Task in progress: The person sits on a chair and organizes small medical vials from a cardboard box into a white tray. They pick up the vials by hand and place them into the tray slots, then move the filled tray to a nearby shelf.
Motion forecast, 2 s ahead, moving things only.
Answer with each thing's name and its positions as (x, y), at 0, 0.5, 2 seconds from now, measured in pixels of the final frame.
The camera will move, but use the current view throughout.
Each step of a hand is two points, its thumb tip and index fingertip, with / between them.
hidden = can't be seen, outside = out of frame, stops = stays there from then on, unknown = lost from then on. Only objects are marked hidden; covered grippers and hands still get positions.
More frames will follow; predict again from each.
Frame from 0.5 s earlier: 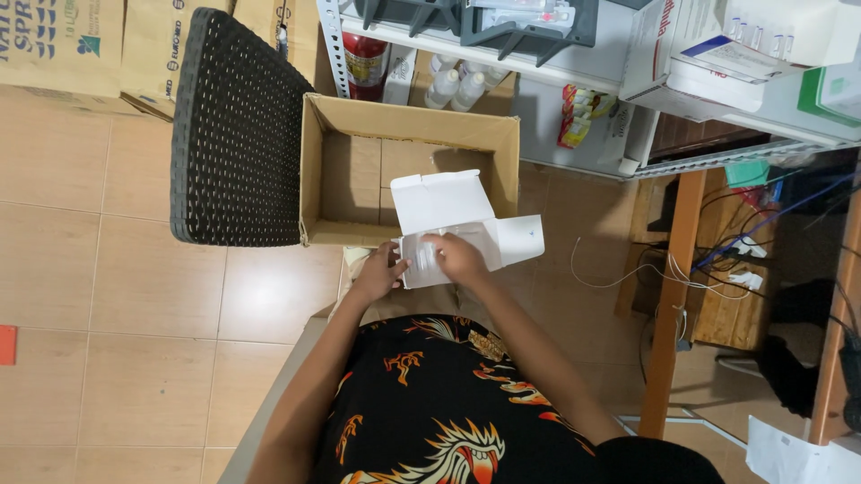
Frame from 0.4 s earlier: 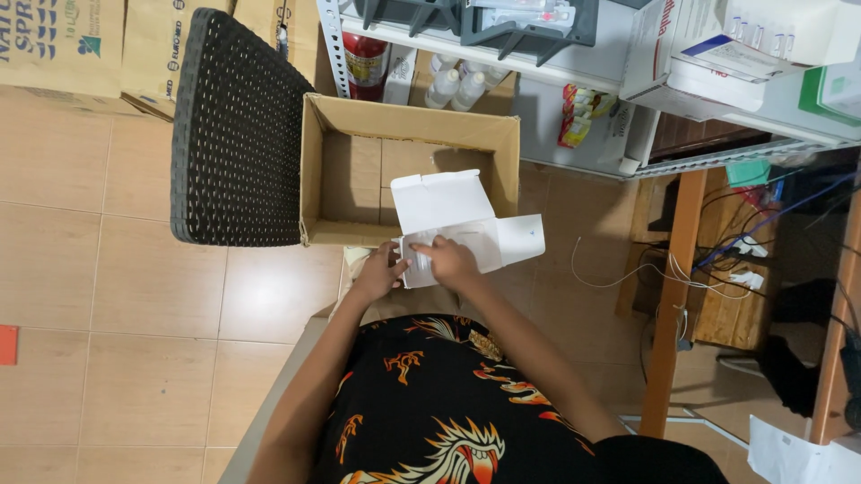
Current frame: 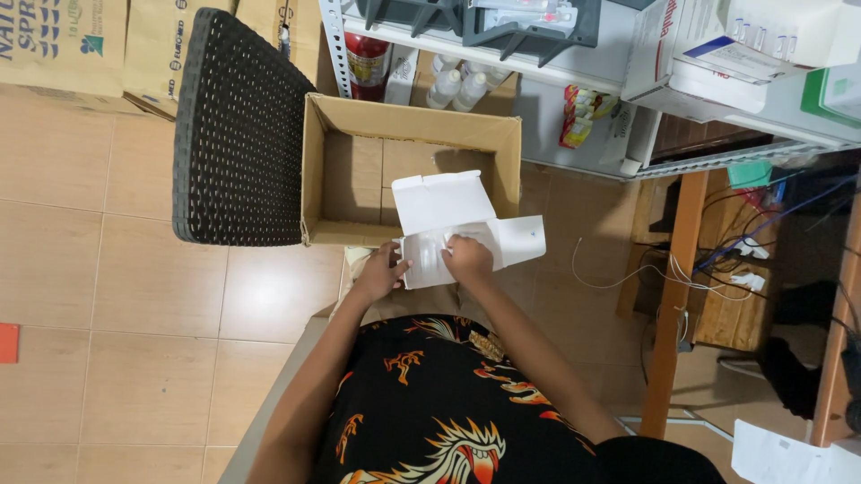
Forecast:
small white carton with open flaps: (455, 242) (449, 250) (465, 226)
right hand: (443, 252)/(450, 254) (471, 255)/(477, 256) (539, 203)/(538, 203)

